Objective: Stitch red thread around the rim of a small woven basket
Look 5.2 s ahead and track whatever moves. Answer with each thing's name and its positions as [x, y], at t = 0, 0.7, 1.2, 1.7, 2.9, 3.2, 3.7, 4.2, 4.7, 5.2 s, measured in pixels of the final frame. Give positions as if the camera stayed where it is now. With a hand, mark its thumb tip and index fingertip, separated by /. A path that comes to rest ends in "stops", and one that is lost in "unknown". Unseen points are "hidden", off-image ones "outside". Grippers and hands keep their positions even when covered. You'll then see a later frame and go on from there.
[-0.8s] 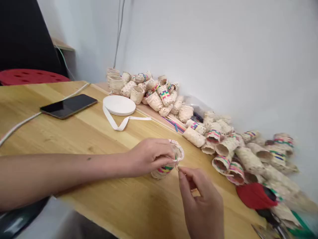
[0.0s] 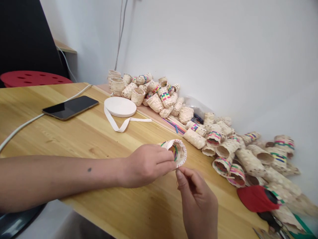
small woven basket with colored stripes and white rim: [173, 153] [173, 157] [167, 144] [169, 166] [168, 161] [168, 160] [168, 159] [167, 160] [174, 151] [174, 152]
red thread with needle: [177, 169] [177, 169] [184, 174] [193, 181] [185, 167] [183, 165] [182, 164] [179, 163] [179, 166] [176, 168]
left hand: [175, 169]/[171, 169] [178, 178]/[168, 178] [169, 155]/[164, 157] [179, 171]/[178, 174] [175, 161]/[174, 164] [172, 157]/[172, 162] [171, 156]/[172, 160] [171, 158]/[171, 162] [173, 162]/[171, 165] [173, 168]/[170, 171]

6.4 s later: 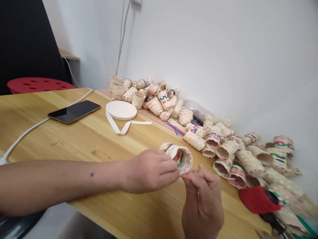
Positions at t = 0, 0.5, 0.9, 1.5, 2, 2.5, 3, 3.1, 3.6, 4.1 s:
small woven basket with colored stripes and white rim: [177, 157] [165, 147] [171, 165] [169, 169] [168, 166] [168, 164] [168, 165] [168, 165] [173, 156] [173, 157]
red thread with needle: [181, 176] [180, 179] [179, 181] [178, 183] [183, 176] [181, 167] [181, 168] [181, 168] [180, 172] [176, 172]
left hand: [177, 178]/[171, 176] [169, 159]/[166, 159] [177, 169]/[176, 172] [174, 171]/[179, 177] [175, 167]/[177, 171] [173, 161]/[174, 166] [174, 164]/[174, 168] [174, 164]/[175, 168] [174, 168]/[172, 171] [173, 171]/[173, 171]

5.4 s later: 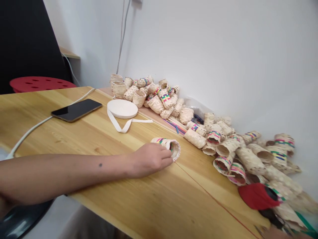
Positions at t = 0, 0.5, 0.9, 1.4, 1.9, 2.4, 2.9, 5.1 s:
small woven basket with colored stripes and white rim: [168, 148] [169, 164] [169, 161] [169, 160] [169, 160] [169, 161] [176, 150] [169, 168]
red thread with needle: hidden [196, 179] [184, 166] [183, 165] [181, 165] [182, 165] [180, 168] hidden
left hand: [171, 162]/[168, 162] [176, 163]/[177, 167] [175, 162]/[177, 165] [176, 160]/[175, 164] [176, 160]/[174, 164] [176, 160]/[173, 164] [177, 163]/[174, 166] [180, 169]/[180, 168]

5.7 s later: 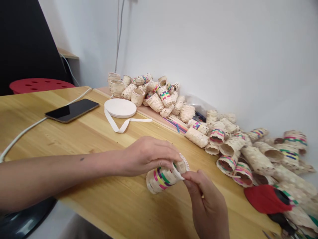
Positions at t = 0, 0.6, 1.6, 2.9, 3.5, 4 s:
red thread with needle: [184, 178] [183, 180] [179, 178] [178, 177] [184, 169] [182, 166]
left hand: [176, 166]/[183, 164] [173, 167]/[174, 172] [171, 165]/[176, 175] [180, 179]/[179, 180] [175, 162]/[178, 163] [174, 162]/[174, 167]
right hand: [187, 179]/[181, 180] [186, 182]/[182, 177] [180, 182]/[177, 180] [181, 181]/[179, 178] [187, 179]/[184, 180] [187, 180]/[181, 170]

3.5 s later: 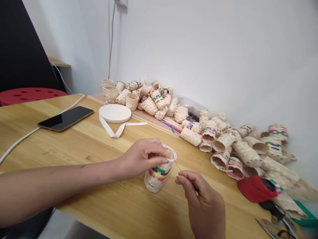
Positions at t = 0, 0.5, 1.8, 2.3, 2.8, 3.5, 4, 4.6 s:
small woven basket with colored stripes and white rim: [160, 170] [160, 170] [159, 170] [160, 169] [160, 169] [167, 150] stops
red thread with needle: [178, 167] [176, 163] [173, 168] [174, 170] [173, 169] [170, 168] [173, 168] [173, 175]
left hand: [168, 160]/[171, 161] [167, 161]/[168, 165] [170, 166]/[170, 173] [169, 163]/[165, 170] [167, 162]/[165, 169] [168, 163]/[167, 166] [167, 166]/[166, 166] [168, 170]/[165, 170]
right hand: [181, 175]/[178, 177] [180, 176]/[175, 168] [175, 166]/[171, 171] [179, 182]/[174, 175] [177, 180]/[172, 175] [171, 173]/[167, 176] [173, 173]/[172, 170] [179, 172]/[178, 165]

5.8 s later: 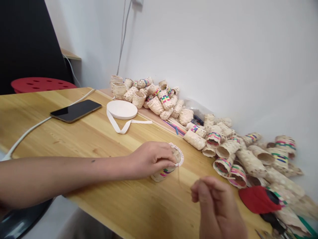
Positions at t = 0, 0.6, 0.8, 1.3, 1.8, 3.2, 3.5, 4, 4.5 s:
small woven basket with colored stripes and white rim: [168, 163] [168, 163] [168, 164] [168, 164] [176, 157] [180, 156] [179, 156] stops
red thread with needle: [179, 178] [177, 169] [177, 169] [176, 170] stops
right hand: [201, 190]/[199, 184] [180, 178]/[177, 176] [179, 177]/[176, 175] [178, 178]/[176, 178] [177, 177]/[173, 180] [182, 181]/[177, 177] [180, 180]/[177, 175] stops

